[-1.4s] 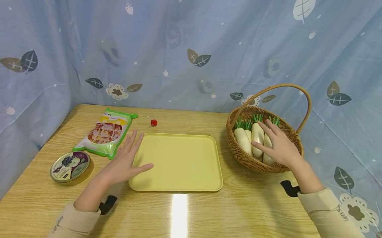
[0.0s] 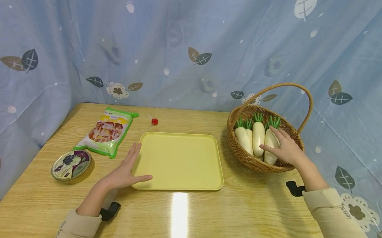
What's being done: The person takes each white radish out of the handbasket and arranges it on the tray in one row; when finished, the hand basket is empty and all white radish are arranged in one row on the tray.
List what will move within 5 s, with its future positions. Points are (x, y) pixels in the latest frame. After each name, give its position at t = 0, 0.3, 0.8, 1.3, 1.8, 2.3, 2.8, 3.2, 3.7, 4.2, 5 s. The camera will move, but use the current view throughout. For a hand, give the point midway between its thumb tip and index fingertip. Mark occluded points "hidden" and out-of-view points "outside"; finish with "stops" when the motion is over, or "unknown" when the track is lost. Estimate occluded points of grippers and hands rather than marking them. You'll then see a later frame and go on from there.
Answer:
white radish with green top: (272, 145) (272, 145) (272, 145) (272, 144) (272, 144) (272, 142) (273, 142) (272, 142) (265, 147) (257, 154) (243, 158)
left hand: (145, 160) (145, 165) (147, 166) stops
right hand: (268, 136) (267, 137) (268, 138) (270, 137) (271, 136) (272, 133) (272, 132) (270, 133) (263, 138) (254, 147) (240, 151)

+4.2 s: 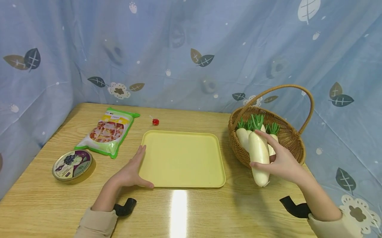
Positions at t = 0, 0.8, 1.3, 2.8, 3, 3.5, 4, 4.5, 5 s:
white radish with green top: (259, 155) (245, 159) (236, 161) (210, 159) (207, 159) (197, 160) (188, 160) (179, 161) (171, 161)
right hand: (255, 148) (241, 152) (231, 153) (205, 153) (202, 153) (193, 154) (183, 153) (175, 154) (166, 155)

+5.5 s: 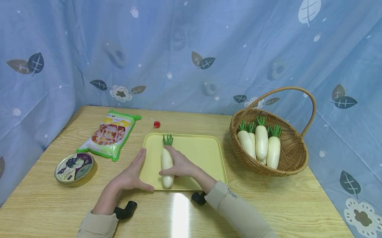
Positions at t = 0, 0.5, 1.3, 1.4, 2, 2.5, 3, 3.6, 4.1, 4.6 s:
white radish with green top: (167, 165) (164, 165) (154, 163) stops
right hand: (162, 159) (158, 159) (148, 157) (147, 156) (146, 156) (150, 155) (158, 154) (167, 154) (179, 151) (192, 148)

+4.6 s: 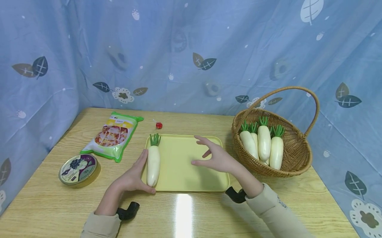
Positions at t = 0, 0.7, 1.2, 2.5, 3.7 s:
right hand: (194, 149) (210, 145) (223, 143) (258, 129) (263, 124)

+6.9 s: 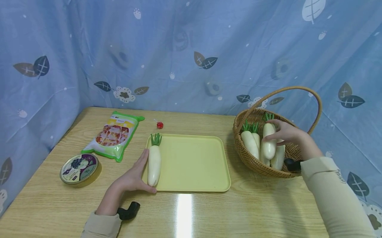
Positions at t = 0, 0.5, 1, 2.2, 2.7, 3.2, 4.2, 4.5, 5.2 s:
white radish with green top: (269, 139) (272, 139) (274, 138) (273, 146) (270, 152) (266, 163) (249, 175) (239, 175) (224, 173)
right hand: (267, 130) (270, 128) (273, 127) (272, 133) (268, 140) (264, 151) (245, 162) (235, 163) (220, 163)

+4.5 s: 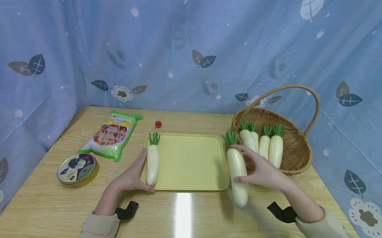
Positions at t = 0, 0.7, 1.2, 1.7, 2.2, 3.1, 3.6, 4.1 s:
white radish with green top: (238, 174) (222, 172) (211, 168) (203, 165) (194, 164) (183, 164) (175, 163) (168, 165)
right hand: (234, 162) (219, 162) (208, 158) (200, 155) (191, 154) (179, 154) (171, 154) (164, 155)

